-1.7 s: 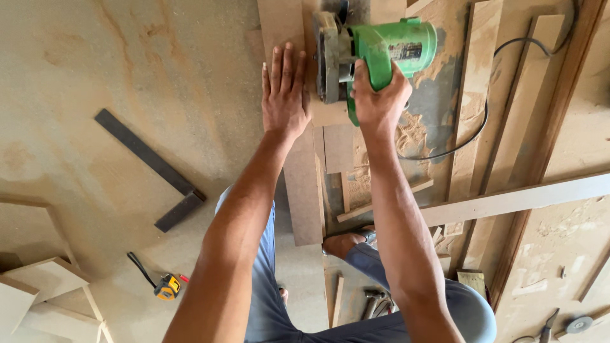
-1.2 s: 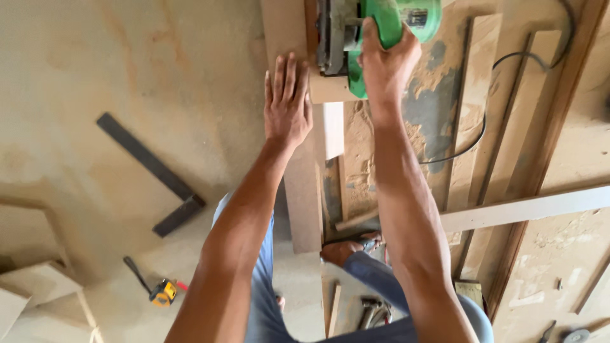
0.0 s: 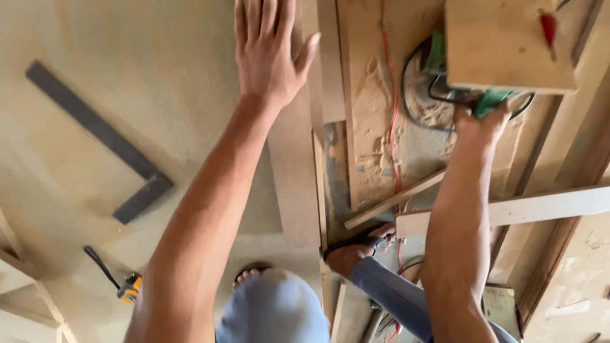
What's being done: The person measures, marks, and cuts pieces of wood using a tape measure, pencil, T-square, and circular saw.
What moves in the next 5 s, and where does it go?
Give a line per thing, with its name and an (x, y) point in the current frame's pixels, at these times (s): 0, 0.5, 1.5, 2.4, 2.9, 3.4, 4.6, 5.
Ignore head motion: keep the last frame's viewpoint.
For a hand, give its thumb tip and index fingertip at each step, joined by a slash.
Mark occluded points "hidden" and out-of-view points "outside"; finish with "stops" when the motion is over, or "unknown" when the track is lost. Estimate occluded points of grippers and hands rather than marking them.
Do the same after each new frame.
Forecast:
green circular saw with wooden base plate: (491, 55) (506, 207) stops
long straight MDF plank: (291, 124) (287, 140) (244, 80) (267, 92) (216, 121) stops
shorter MDF offcut strip: (331, 62) (331, 62) (331, 62) (418, 37) (398, 56) (473, 136) (1, 244) (59, 178)
yellow and black tape measure: (131, 288) (131, 288) (131, 288) (131, 288) (131, 288) (131, 288) (131, 288) (134, 323)
red pencil: (105, 292) (105, 292) (105, 292) (105, 292) (105, 292) (105, 292) (105, 292) outside
left hand: (313, 37)/outside (303, 63)/(260, 13) (255, 28)/outside (276, 27)/outside (338, 32)/outside outside (48, 267)/(12, 263) (171, 287)/(147, 276)
right hand: (511, 86)/(498, 81) (394, 108)/(386, 101) (375, 71)/(393, 46) (412, 72)/(417, 65) (395, 85)/(396, 72) (443, 176)/(446, 151) (205, 225)/(207, 213) (193, 294)/(181, 280)

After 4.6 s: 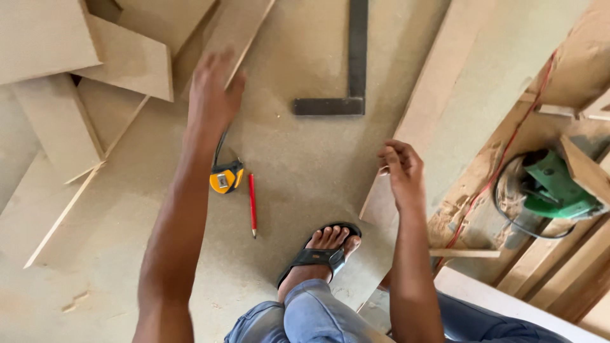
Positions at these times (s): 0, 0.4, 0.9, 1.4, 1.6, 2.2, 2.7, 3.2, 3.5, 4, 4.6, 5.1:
long straight MDF plank: (429, 100) (429, 100) (429, 100) (501, 142) (474, 118) (477, 32) stops
shorter MDF offcut strip: (238, 29) (330, 28) stops
black metal try square: (356, 67) (356, 67) (356, 67) (448, 69) (499, 64) (532, 96) outside stops
yellow and black tape measure: (226, 177) (268, 170) (278, 176) stops
red pencil: (253, 204) (290, 191) (451, 172) (465, 190) (430, 164) (530, 187) (578, 92) outside outside outside outside outside
left hand: (240, 76)/(226, 48) (279, 181)/(277, 154) (355, 180)/(358, 152) (420, 124)/(417, 100) (448, 110)/(452, 81) (425, 149)/(435, 124) (554, 79)/(568, 51) (537, 94)/(544, 63) (493, 130)/(499, 103) (488, 130)/(492, 104) (565, 88)/(576, 49) outside
right hand: (387, 148)/(384, 143) (298, 201)/(298, 182) (446, 178)/(468, 170) (434, 181)/(493, 179) (402, 155)/(460, 152) (530, 187)/(528, 182) (567, 110)/(592, 86) (604, 62)/outside (555, 10)/outside outside outside (601, 244)/outside

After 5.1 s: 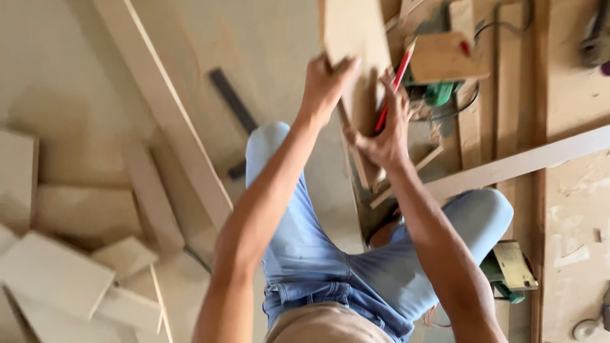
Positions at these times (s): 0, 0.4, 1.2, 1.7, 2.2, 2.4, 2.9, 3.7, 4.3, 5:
green circular saw with wooden base plate: (442, 67) (442, 67) (442, 67) (442, 67) (442, 67) (442, 67) (442, 67) (464, 147) (476, 207) (388, 256)
black metal try square: (238, 110) (238, 110) (197, 159) (216, 201) (305, 197) (317, 193) (316, 189) (314, 183) (324, 195) (322, 179)
red pencil: (396, 86) (393, 124) (449, 186) (367, 155) (402, 217) (366, 258) (282, 281) stops
wide tapered MDF board: (357, 67) (259, 140) (325, 171) (265, 176) (255, 205) stops
left hand: (358, 59)/(356, 59) (253, 119)/(228, 107) (201, 207)/(181, 197) (201, 256)/(182, 240) (288, 245)/(276, 228) (295, 236)/(286, 219) (298, 229)/(288, 212) (301, 232)/(294, 213) (303, 241)/(300, 224) (315, 217)/(305, 183)
right hand: (345, 130)/(386, 74) (366, 129)/(418, 81) (414, 227)/(437, 205) (351, 204)/(361, 168) (380, 223)/(380, 203) (359, 267)/(345, 250) (332, 292)/(319, 266) (475, 161)/(462, 154) (473, 225)/(468, 217) (403, 261)/(403, 256)

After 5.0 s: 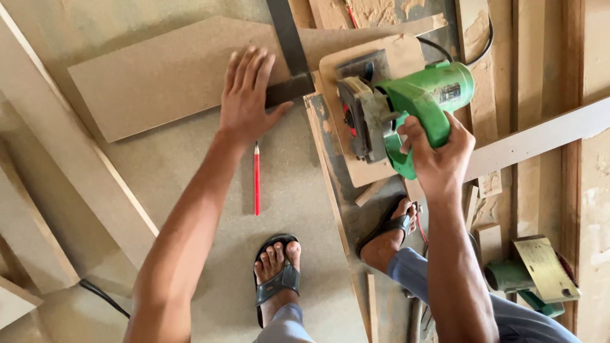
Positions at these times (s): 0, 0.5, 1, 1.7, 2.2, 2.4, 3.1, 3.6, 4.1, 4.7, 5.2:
green circular saw with wooden base plate: (396, 107) (385, 88) (374, 80) (368, 44) (356, 23) (361, 19) (453, 51) (430, 55) stops
black metal try square: (293, 52) (300, 47) (300, 55) (297, 48) (292, 44) (279, 42) (299, 55) (249, 84) (99, 110) (123, 42) (92, 81)
red pencil: (256, 179) (256, 179) (256, 179) (256, 179) (256, 179) (256, 179) (256, 179) (256, 179) (278, 148) (307, 107) (383, 114)
wide tapered MDF board: (205, 74) (205, 74) (205, 74) (205, 74) (205, 74) (205, 74) (205, 74) (205, 74) (205, 74) (205, 74) (209, 57)
left hand: (290, 105)/(271, 55) (302, 108)/(303, 53) (300, 110)/(301, 55) (301, 109)/(299, 54) (295, 111)/(295, 57) (288, 116)/(286, 60) (300, 111)/(288, 64) (268, 144)/(244, 133) (154, 150)/(118, 140) (152, 82)/(122, 64) (137, 124)/(93, 112)
right hand: (411, 120)/(410, 117) (399, 111)/(400, 104) (393, 94)/(389, 92) (383, 37)/(381, 49) outside outside (474, 79)/(468, 74) (338, 133)/(332, 132) (271, 154)/(263, 141) (249, 114)/(249, 60) (307, 124)/(336, 91)

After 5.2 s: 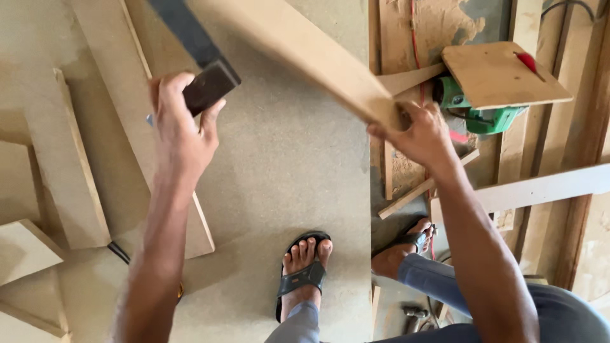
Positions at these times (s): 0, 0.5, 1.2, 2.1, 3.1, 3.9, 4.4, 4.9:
black metal try square: (202, 52) (226, 99) (242, 93) (282, 174) stops
yellow and black tape measure: (179, 292) (179, 292) (179, 292) (179, 292) (340, 209) (338, 159) (336, 183) (331, 184)
red pencil: (457, 137) hidden hidden (392, 200) (395, 197) (445, 144) (437, 165) (433, 157)
wide tapered MDF board: (305, 52) (334, 80) (342, 89) (375, 148) stops
left hand: (221, 104)/(190, 83) (245, 156)/(231, 136) (250, 144)/(234, 124) (194, 239)/(189, 230) (348, 204)/(340, 185) (340, 159)/(341, 140) (340, 184)/(339, 167) (336, 182)/(336, 167)
right hand: (373, 134)/(401, 108) (380, 141)/(387, 164) (369, 178)/(387, 177) (405, 166)/(404, 147) (372, 187)/(364, 182) (424, 133)/(425, 129) (416, 156)/(416, 150) (422, 154)/(427, 135)

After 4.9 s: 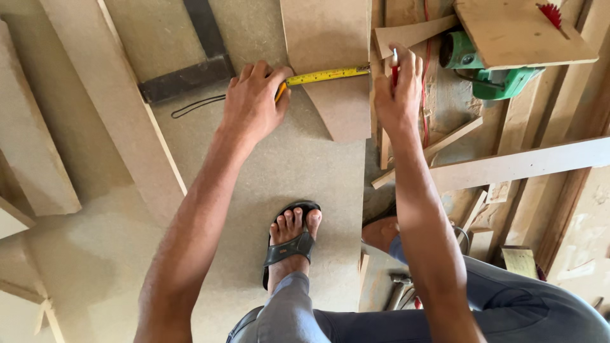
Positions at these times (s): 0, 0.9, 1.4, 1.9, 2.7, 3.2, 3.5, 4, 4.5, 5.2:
yellow and black tape measure: (280, 91) (281, 92) (283, 92) (283, 92) (283, 88) (275, 73) (274, 76) (280, 59) (277, 51) (278, 48)
red pencil: (395, 69) (377, 77) (371, 85) (371, 83) (372, 82) (371, 109) (341, 126) (336, 183) (351, 87) (375, 50)
wide tapered MDF board: (329, 46) (329, 46) (329, 46) (329, 46) (329, 46) (329, 46) (333, 59) (328, 121) (329, 137) (329, 137)
left hand: (287, 93)/(288, 74) (290, 95)/(290, 76) (292, 96)/(293, 76) (292, 95)/(292, 76) (291, 90)/(291, 72) (286, 72)/(284, 53) (285, 69)/(284, 53) (285, 54)/(285, 43) (284, 48)/(285, 30) (284, 45)/(282, 29)
right hand: (384, 69)/(392, 44) (334, 82)/(334, 76) (338, 86)/(334, 79) (339, 84)/(334, 78) (339, 81)/(334, 75) (350, 83)/(377, 59) (317, 125)/(360, 83) (324, 172)/(343, 146) (332, 63)/(328, 54) (341, 41)/(335, 37)

